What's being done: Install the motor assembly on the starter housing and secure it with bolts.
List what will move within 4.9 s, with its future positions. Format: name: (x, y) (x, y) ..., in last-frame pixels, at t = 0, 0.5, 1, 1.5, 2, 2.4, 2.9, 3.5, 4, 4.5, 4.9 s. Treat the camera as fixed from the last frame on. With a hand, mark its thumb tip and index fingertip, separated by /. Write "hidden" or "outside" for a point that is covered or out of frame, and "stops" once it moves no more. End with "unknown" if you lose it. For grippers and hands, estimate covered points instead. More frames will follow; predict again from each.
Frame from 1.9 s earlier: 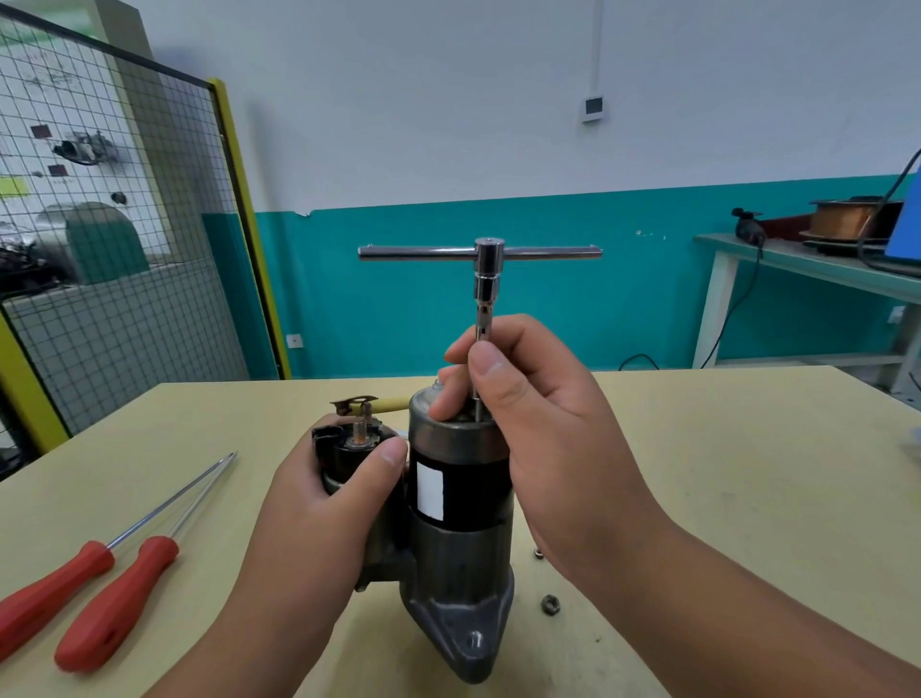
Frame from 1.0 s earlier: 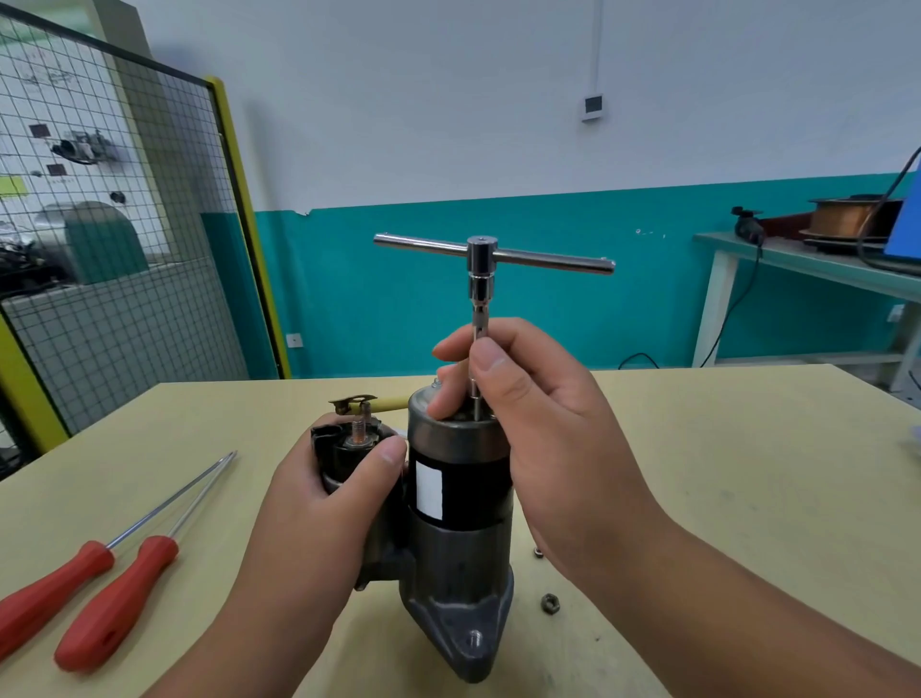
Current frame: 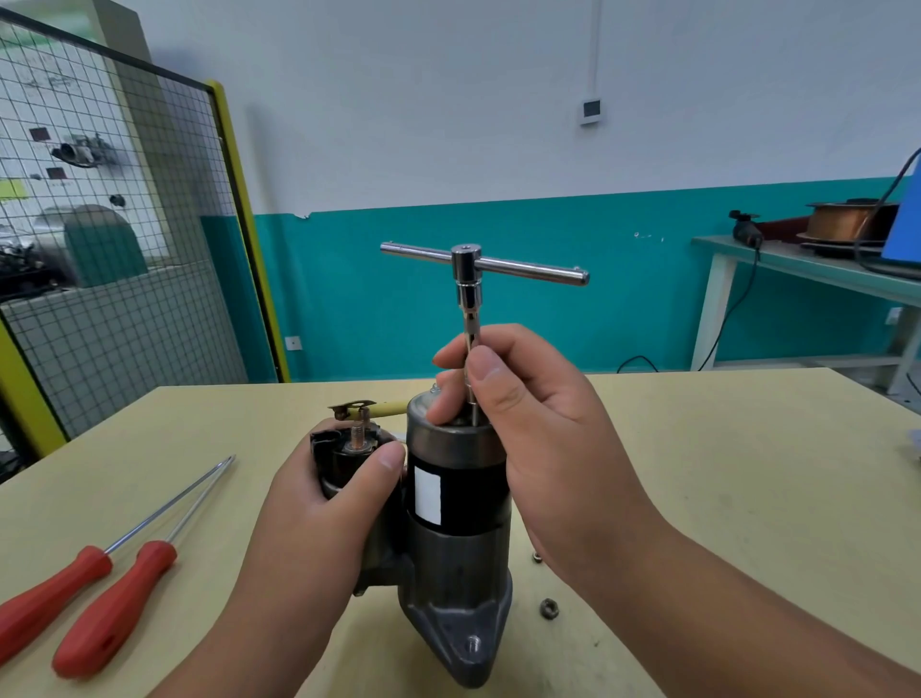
chrome T-handle socket wrench: (469, 295) (478, 296) (475, 297) (473, 297) (477, 296) (476, 297) (482, 296) (484, 296) (487, 297) (491, 297) (491, 303)

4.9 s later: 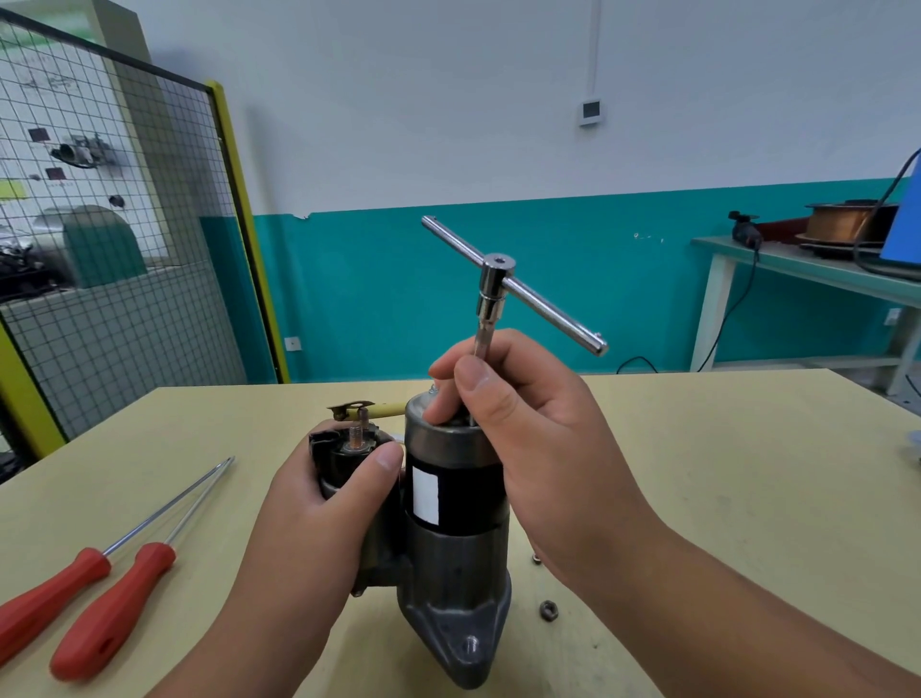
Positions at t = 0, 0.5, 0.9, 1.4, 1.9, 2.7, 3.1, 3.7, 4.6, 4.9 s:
chrome T-handle socket wrench: (491, 305) (496, 296) (469, 296) (480, 294) (475, 295) (475, 295) (479, 294) stops
right hand: (460, 356)/(433, 377) (471, 345)/(433, 375) (461, 344)/(427, 360) (463, 350)/(431, 358) (470, 342)/(430, 368) stops

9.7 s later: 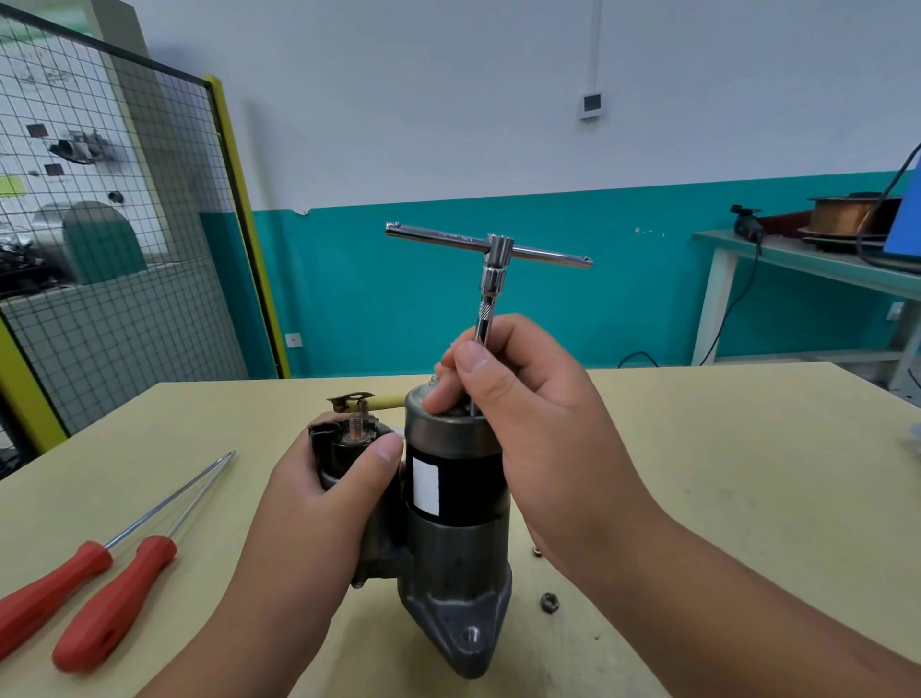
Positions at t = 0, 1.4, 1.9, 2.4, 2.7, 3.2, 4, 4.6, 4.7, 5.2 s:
right hand: (465, 344)/(442, 372) (461, 349)/(440, 366) (461, 350)/(441, 366) (463, 345)/(442, 371) (483, 333)/(438, 362) (475, 333)/(434, 356) (484, 339)/(437, 355) (487, 336)/(444, 353) (485, 333)/(446, 359) (479, 335)/(433, 349)

